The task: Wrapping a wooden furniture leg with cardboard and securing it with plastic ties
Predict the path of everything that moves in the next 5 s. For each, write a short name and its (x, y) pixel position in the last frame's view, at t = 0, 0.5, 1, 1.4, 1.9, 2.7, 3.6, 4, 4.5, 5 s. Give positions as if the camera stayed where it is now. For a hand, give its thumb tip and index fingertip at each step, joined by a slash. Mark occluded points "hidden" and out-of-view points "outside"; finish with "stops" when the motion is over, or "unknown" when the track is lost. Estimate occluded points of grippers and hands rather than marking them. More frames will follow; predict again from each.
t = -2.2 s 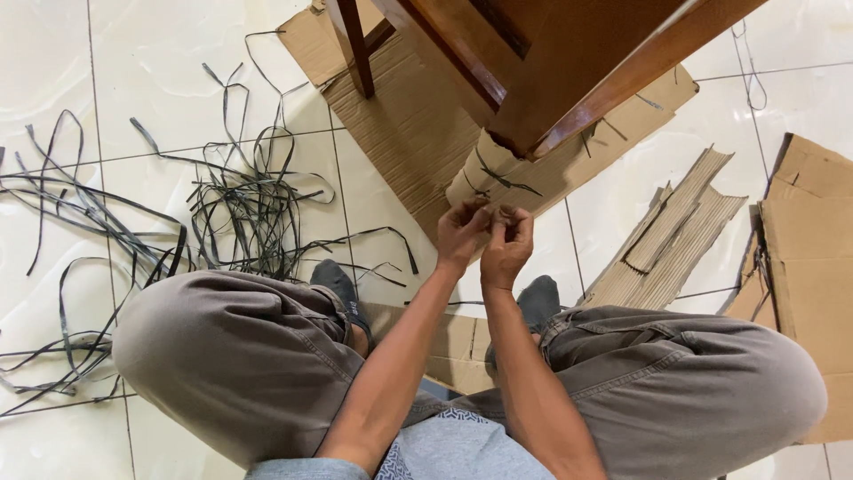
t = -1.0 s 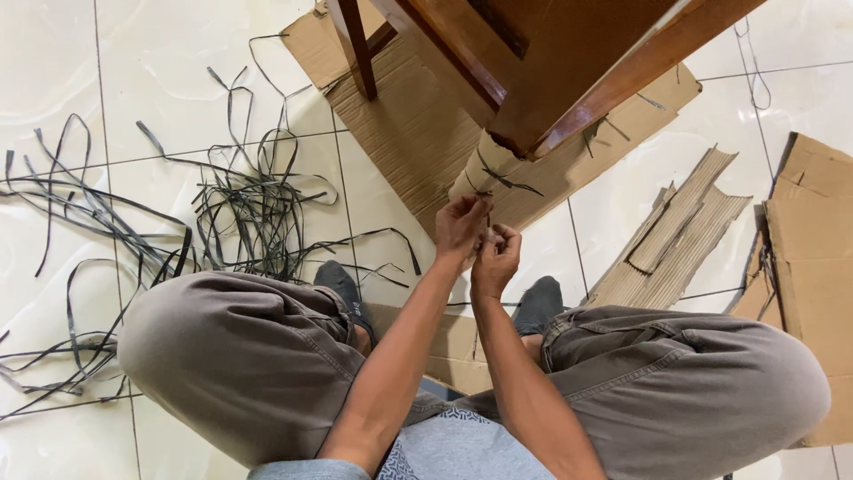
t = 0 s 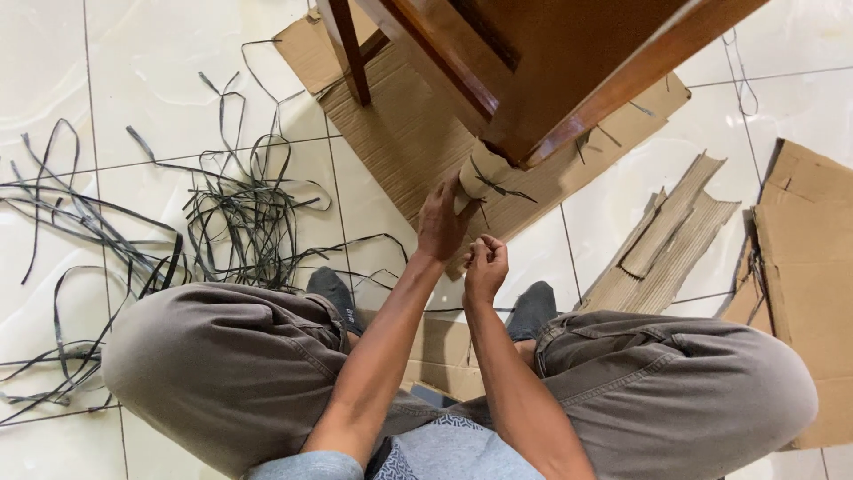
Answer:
thin black plastic tie: hidden hidden (385, 273) (382, 273) (387, 275) (385, 275) (370, 259) (406, 253) (411, 242) (462, 241)
left hand: (477, 205)/(461, 171) (453, 216)/(447, 181) (326, 234)/(317, 214) (284, 234)/(271, 226) (256, 227)/(251, 223) (252, 234)/(250, 235) (361, 239)/(358, 239) (408, 255)/(406, 256) (420, 235)/(417, 234) (436, 220)/(433, 219)
right hand: (481, 240)/(485, 236) (448, 257)/(450, 254) (396, 274)/(399, 269) (394, 276)/(396, 273) (396, 277)/(398, 276) (391, 276)/(394, 275) (376, 244)/(376, 245) (402, 227)/(400, 230) (420, 245)/(412, 256) (496, 257)/(494, 261)

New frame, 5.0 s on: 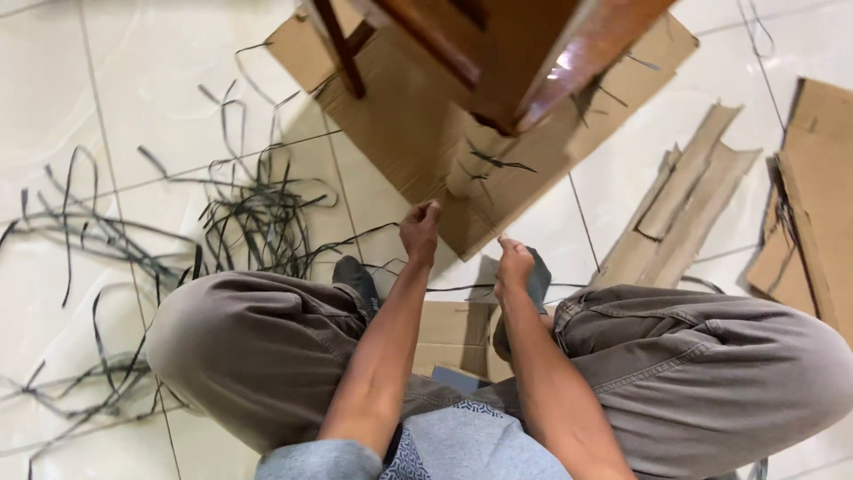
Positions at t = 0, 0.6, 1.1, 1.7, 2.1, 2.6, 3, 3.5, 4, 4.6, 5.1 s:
thin black plastic tie: (467, 224) (509, 219) (476, 247) (486, 229) (485, 232) (482, 231) (482, 229) (483, 230) (482, 226) (480, 218) (484, 217)
left hand: (438, 205)/(435, 204) (473, 217)/(477, 217) (461, 228)/(462, 223) (464, 224)/(459, 222) (478, 231)/(478, 228) (481, 232)/(480, 231) (482, 235)/(479, 232) (481, 236)/(484, 234) (477, 232)/(478, 226) (471, 215)/(474, 217) (481, 215)/(483, 214)
right hand: (503, 238)/(501, 243) (545, 232)/(541, 234) (494, 235)/(494, 231) (516, 239)/(514, 245) (495, 241)/(498, 232) (481, 243)/(482, 242) (492, 226)/(495, 224) (488, 220)/(493, 217) (487, 227)/(490, 223) (488, 224)/(492, 221) (488, 218)/(494, 215)

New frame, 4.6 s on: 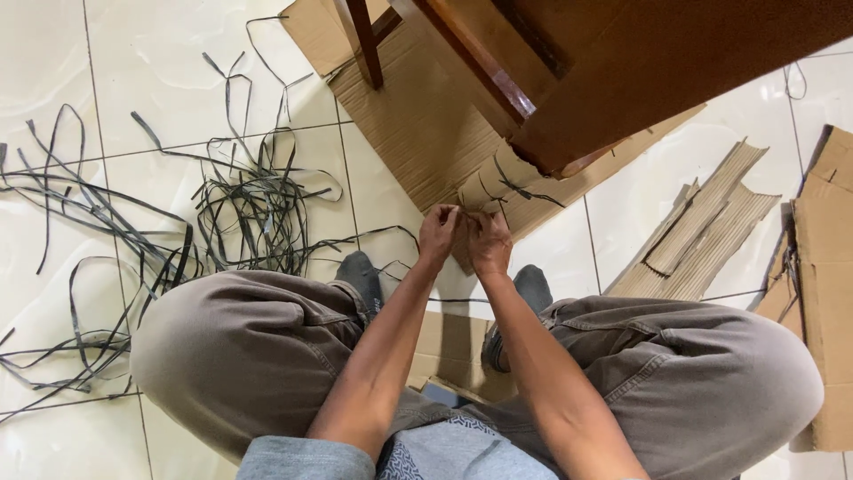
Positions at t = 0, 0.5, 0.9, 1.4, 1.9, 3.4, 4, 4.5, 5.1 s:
left hand: (454, 210)/(457, 212) (464, 211)/(466, 210) (464, 217)/(467, 209) (457, 219)/(459, 211) (448, 205)/(450, 200) (456, 210)/(461, 213) (470, 226)/(469, 218) (466, 233)/(465, 226) (462, 231)/(463, 224)
right hand: (470, 221)/(474, 217) (471, 214)/(477, 212) (470, 215)/(475, 213) (468, 211)/(480, 207) (490, 212)/(496, 211) (491, 215)/(498, 206) (472, 236)/(471, 230) (473, 215)/(478, 221) (476, 216)/(478, 215)

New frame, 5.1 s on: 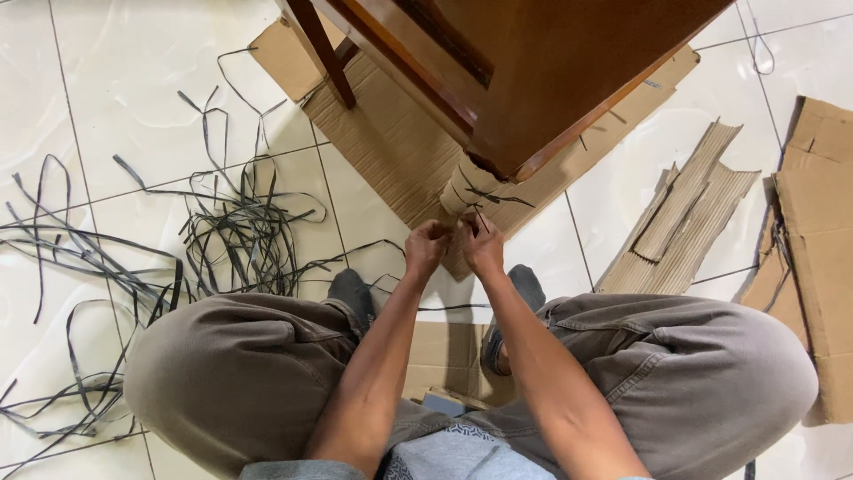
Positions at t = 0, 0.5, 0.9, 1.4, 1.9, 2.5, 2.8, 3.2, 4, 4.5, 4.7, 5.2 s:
left hand: (451, 236)/(452, 228) (449, 231)/(448, 228) (439, 214)/(447, 218) (449, 216)/(450, 218) (448, 216)/(453, 220) (451, 217)/(454, 220) (451, 219)/(450, 218) (453, 224)/(452, 221) (438, 213)/(437, 213) (459, 221)/(453, 220) (456, 221)/(451, 219) (451, 217)/(447, 218)
right hand: (461, 220)/(464, 218) (459, 225)/(461, 223) (457, 222)/(463, 222) (457, 223)/(464, 224) (460, 218)/(466, 218) (461, 219)/(466, 220) (456, 219)/(465, 223) (455, 222)/(466, 223) (467, 221)/(475, 221) (462, 224)/(471, 229) (460, 228)/(468, 231) (459, 238)/(466, 230)

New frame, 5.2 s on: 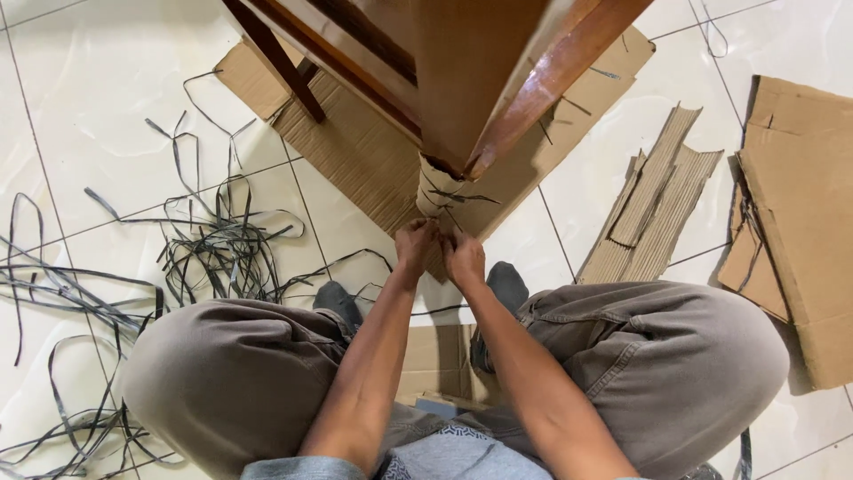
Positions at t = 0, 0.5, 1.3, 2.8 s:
brown wooden chair: (446, 69) (446, 69) (477, 31) (443, 12)
left hand: (435, 220)/(431, 221) (419, 211)/(412, 207) (481, 166)/(385, 84) (376, 100)/(329, 15)
right hand: (443, 240)/(449, 231) (468, 246)/(472, 247) (671, 25)/outside (558, 18)/outside

